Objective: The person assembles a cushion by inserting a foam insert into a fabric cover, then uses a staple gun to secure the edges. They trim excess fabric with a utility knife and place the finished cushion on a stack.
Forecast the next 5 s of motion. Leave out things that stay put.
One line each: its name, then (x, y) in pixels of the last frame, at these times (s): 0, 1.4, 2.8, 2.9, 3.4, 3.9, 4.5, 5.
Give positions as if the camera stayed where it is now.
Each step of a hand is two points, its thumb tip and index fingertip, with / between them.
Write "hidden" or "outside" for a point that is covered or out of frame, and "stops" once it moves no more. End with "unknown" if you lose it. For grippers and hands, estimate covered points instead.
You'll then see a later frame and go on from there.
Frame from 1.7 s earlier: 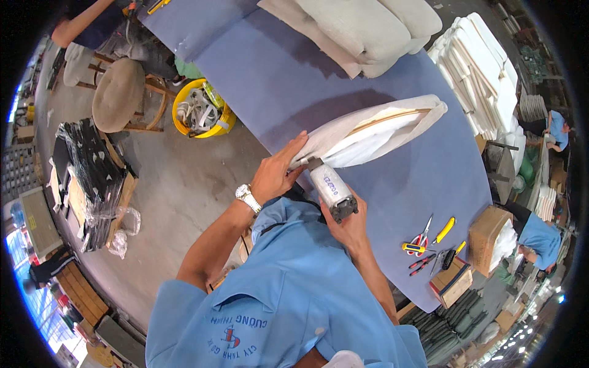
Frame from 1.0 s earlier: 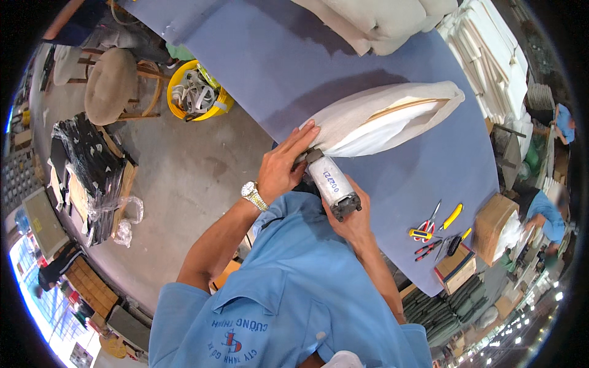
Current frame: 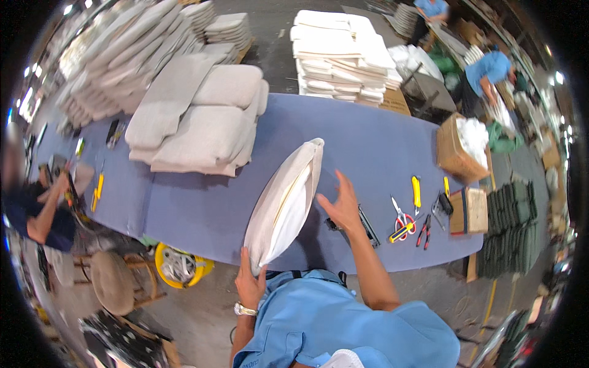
gray fabric-covered cushion: (285, 202) (298, 239) (299, 235) (301, 234) (300, 234) (296, 237) (289, 243) (296, 247)
left hand: (264, 268)/(243, 249) (312, 255)/(316, 219) (312, 255)/(333, 226) (313, 256)/(332, 225) (313, 256)/(331, 226) (315, 249)/(337, 227) (323, 250)/(337, 222) (337, 219)/(334, 198)
right hand: (320, 197)/(339, 173) (327, 231)/(333, 239) (340, 230)/(340, 235) (340, 230)/(339, 235) (340, 231)/(339, 236) (343, 233)/(340, 241) (339, 233)/(335, 239) (339, 217)/(331, 215)

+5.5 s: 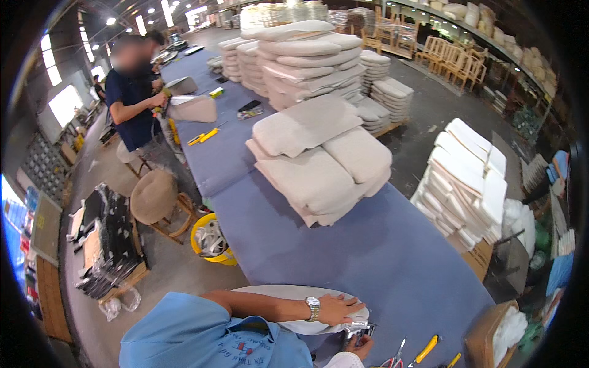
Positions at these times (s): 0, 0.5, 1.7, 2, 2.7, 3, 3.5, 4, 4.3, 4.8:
gray fabric-covered cushion: (304, 308) (302, 306) (318, 308) (314, 308) (313, 307) (312, 306) (309, 306) (319, 305) stops
silver pneumatic staple gun: (359, 331) (377, 332) (347, 333) (344, 330) (343, 329) (345, 326) (342, 326) (345, 335) (344, 339) (344, 342)
left hand: (350, 324)/(363, 306) (352, 322)/(364, 304) (332, 314)/(353, 299) (323, 312)/(349, 296) (322, 310)/(352, 295) (329, 308)/(352, 291) (325, 307)/(344, 288) (330, 315)/(347, 296) (330, 316)/(346, 295) (326, 319)/(349, 298)
right hand: (350, 337)/(362, 335) (366, 339)/(380, 334) (329, 337)/(343, 332) (325, 329)/(339, 325) (327, 328)/(342, 321) (329, 323)/(341, 319) (327, 323)/(342, 318) (327, 334)/(341, 329) (329, 339)/(340, 335) (328, 344)/(344, 338)

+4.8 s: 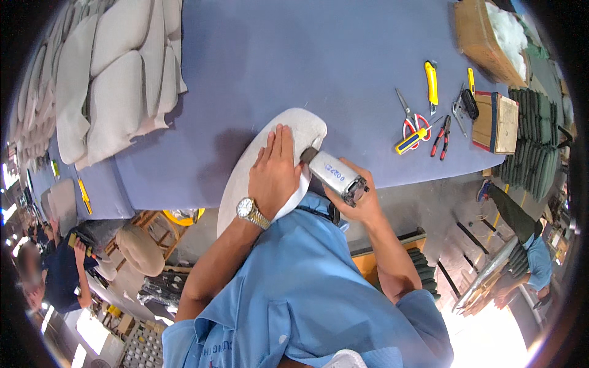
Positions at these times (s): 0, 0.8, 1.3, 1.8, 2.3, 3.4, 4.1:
gray fabric-covered cushion: (265, 170) (263, 172) (264, 173) (259, 170) (264, 174) (272, 169) (277, 173)
silver pneumatic staple gun: (335, 176) (336, 180) (333, 159) (334, 169) (332, 183) (308, 189) (343, 168)
left hand: (294, 166)/(284, 126) (300, 169)/(288, 130) (301, 162)/(291, 123) (302, 167)/(287, 132) (294, 171)/(282, 131) (285, 172)/(280, 137) (280, 155)/(261, 122)
right hand: (325, 191)/(333, 167) (325, 196)/(336, 172) (322, 176)/(327, 161) (321, 184)/(334, 166) (320, 197)/(326, 179) (304, 203)/(310, 177) (325, 183)/(333, 168)

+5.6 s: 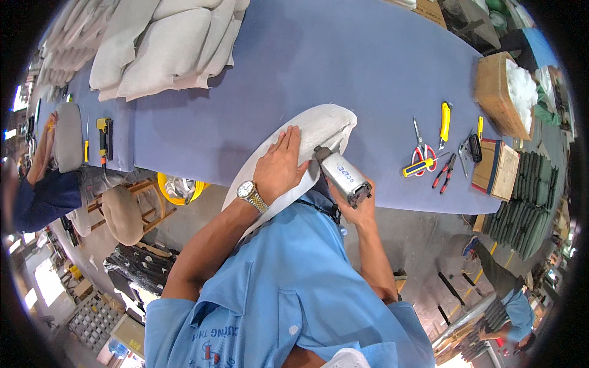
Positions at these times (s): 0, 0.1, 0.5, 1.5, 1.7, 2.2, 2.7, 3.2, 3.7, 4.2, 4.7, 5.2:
gray fabric-covered cushion: (285, 161) (286, 162) (284, 161) (284, 164) (282, 165) (283, 175) (286, 159) (286, 159) (285, 160) (285, 162) (290, 152) (329, 148)
silver pneumatic staple gun: (342, 176) (341, 178) (341, 180) (340, 187) (342, 186) (339, 179) (332, 186) (332, 191) (328, 194) (323, 198) (298, 185) (346, 166)
left hand: (303, 164)/(293, 127) (303, 165)/(293, 128) (301, 169)/(296, 128) (304, 167)/(299, 130) (304, 166)/(302, 129) (291, 149)/(293, 130) (293, 177)/(285, 135) (292, 180)/(287, 137) (293, 181)/(287, 139) (287, 180)/(287, 138) (276, 170)/(281, 132) (317, 129)/(320, 113)
right hand: (328, 185)/(335, 173) (327, 188)/(334, 176) (326, 191)/(334, 175) (324, 199)/(328, 183) (325, 197)/(329, 185) (323, 192)/(326, 180) (318, 197)/(326, 185) (317, 202)/(324, 186) (314, 207)/(319, 189) (310, 211)/(316, 192) (298, 200)/(303, 175) (336, 179)/(344, 160)

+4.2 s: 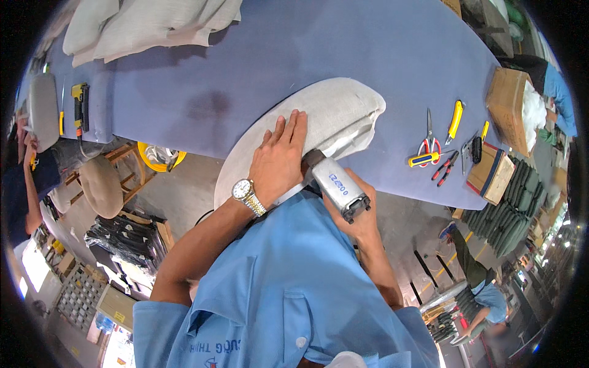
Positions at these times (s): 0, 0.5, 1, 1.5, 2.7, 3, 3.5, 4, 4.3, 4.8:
gray fabric-covered cushion: (294, 138) (303, 128) (343, 127) (345, 127) (349, 134) (355, 132) (338, 128) (344, 131) (335, 141) (341, 137)
silver pneumatic staple gun: (337, 185) (313, 169) (361, 150) (358, 153) (371, 186) (364, 185) (363, 170) (367, 175) (377, 177) (376, 178)
left hand: (293, 157)/(300, 112) (283, 146)/(297, 104) (338, 107)/(339, 87) (337, 136)/(340, 98) (337, 159)/(347, 114) (337, 157)/(346, 112) (328, 122)/(326, 98) (334, 159)/(335, 116) (342, 165)/(340, 122) (346, 163)/(345, 119)
right hand: (321, 198)/(329, 176) (311, 186)/(320, 158) (350, 163)/(360, 144) (350, 164)/(360, 148) (360, 193)/(367, 179) (353, 198)/(373, 172) (346, 182)/(361, 159) (351, 184)/(365, 165) (359, 188)/(364, 178) (360, 188)/(366, 177)

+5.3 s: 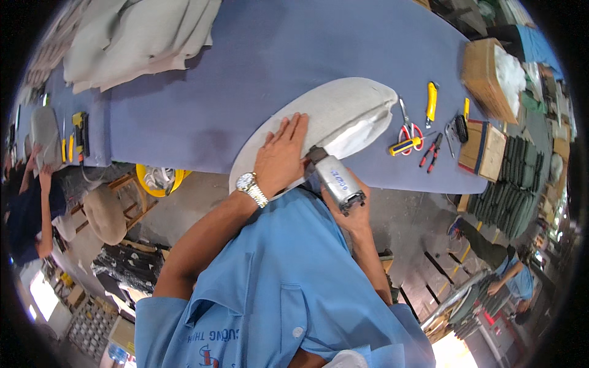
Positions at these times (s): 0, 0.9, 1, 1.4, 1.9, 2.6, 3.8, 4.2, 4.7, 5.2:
silver pneumatic staple gun: (336, 179) (336, 173) (334, 177) (332, 186) (339, 178) (336, 158) (323, 181) (319, 185) (314, 194) (317, 198)
left hand: (304, 159)/(303, 116) (298, 171)/(291, 121) (297, 167)/(290, 121) (292, 170)/(287, 126) (303, 168)/(294, 124) (294, 156)/(295, 116) (282, 163)/(281, 118) (281, 168)/(281, 122) (278, 175)/(283, 126) (281, 172)/(285, 126)
right hand: (322, 192)/(330, 174) (319, 186)/(326, 168) (320, 186)/(326, 170) (317, 198)/(323, 179) (326, 190)/(330, 181) (320, 174)/(341, 160) (303, 191)/(314, 177) (311, 191)/(320, 179) (303, 203)/(308, 188) (304, 206)/(313, 193)

